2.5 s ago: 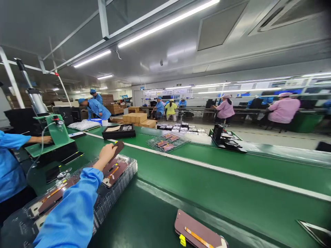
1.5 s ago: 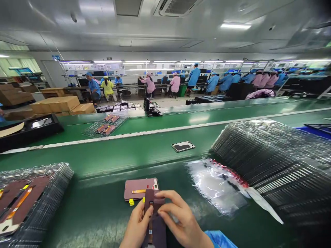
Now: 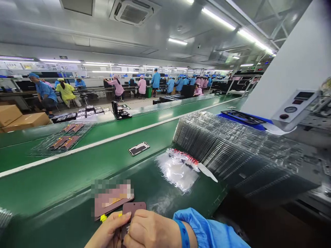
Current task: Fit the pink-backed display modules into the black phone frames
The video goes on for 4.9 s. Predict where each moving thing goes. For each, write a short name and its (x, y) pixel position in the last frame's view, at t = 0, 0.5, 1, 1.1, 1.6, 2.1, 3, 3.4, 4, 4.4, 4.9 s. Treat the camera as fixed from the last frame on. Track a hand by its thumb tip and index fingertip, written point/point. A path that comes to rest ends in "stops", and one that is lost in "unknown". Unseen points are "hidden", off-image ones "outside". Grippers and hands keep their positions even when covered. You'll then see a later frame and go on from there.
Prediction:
pink-backed display module: (133, 224) (124, 210) (119, 213) (118, 213) (147, 194) (152, 181) (146, 203) (132, 215) (131, 230) (128, 232) (127, 234)
black phone frame: (139, 149) (139, 149) (139, 149) (139, 149) (139, 149) (115, 161) outside hidden outside outside outside
clear protective film: hidden (145, 234) (173, 162) (172, 163) hidden hidden hidden hidden hidden hidden hidden
left hand: (134, 216)/(129, 225) (119, 189)/(119, 195) (111, 194)/(113, 195) (110, 193)/(112, 193) (131, 174)/(136, 181) (112, 163)/(110, 160) outside/(100, 207) outside/(104, 207) outside/(110, 206) outside/(111, 205) outside/(112, 207)
right hand: (126, 242)/(129, 242) (179, 242)/(161, 245) (166, 145)/(167, 145) (167, 147)/(168, 145) (149, 172)/(134, 197) (154, 167)/(141, 175) (153, 216)/(141, 185) (141, 243)/(130, 205) outside/(124, 216) outside/(122, 221) outside/(121, 223)

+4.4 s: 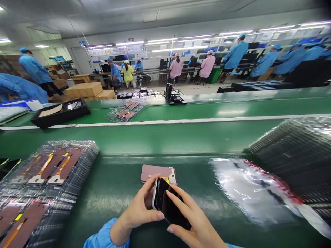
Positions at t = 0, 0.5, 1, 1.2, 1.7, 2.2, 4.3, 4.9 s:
pink-backed display module: (174, 205) (173, 207) (173, 207) (173, 207) (172, 210) (169, 209) hidden (161, 152)
black phone frame: (167, 205) (170, 209) (172, 209) (171, 208) (175, 209) (177, 207) hidden (161, 153)
pink-backed display module: (25, 224) (25, 224) (25, 224) (25, 224) (25, 224) (25, 224) (25, 224) outside
left hand: (162, 220)/(161, 175) (163, 226)/(162, 178) (164, 224)/(162, 178) (164, 223)/(162, 177) (164, 232)/(162, 180) (162, 236)/(161, 181) (76, 210)/(80, 206) (12, 235)/(10, 238)
right hand: (169, 227)/(168, 193) (170, 229)/(168, 194) (170, 226)/(168, 194) (170, 227)/(167, 196) (171, 229)/(167, 198) (168, 241)/(166, 198) unknown

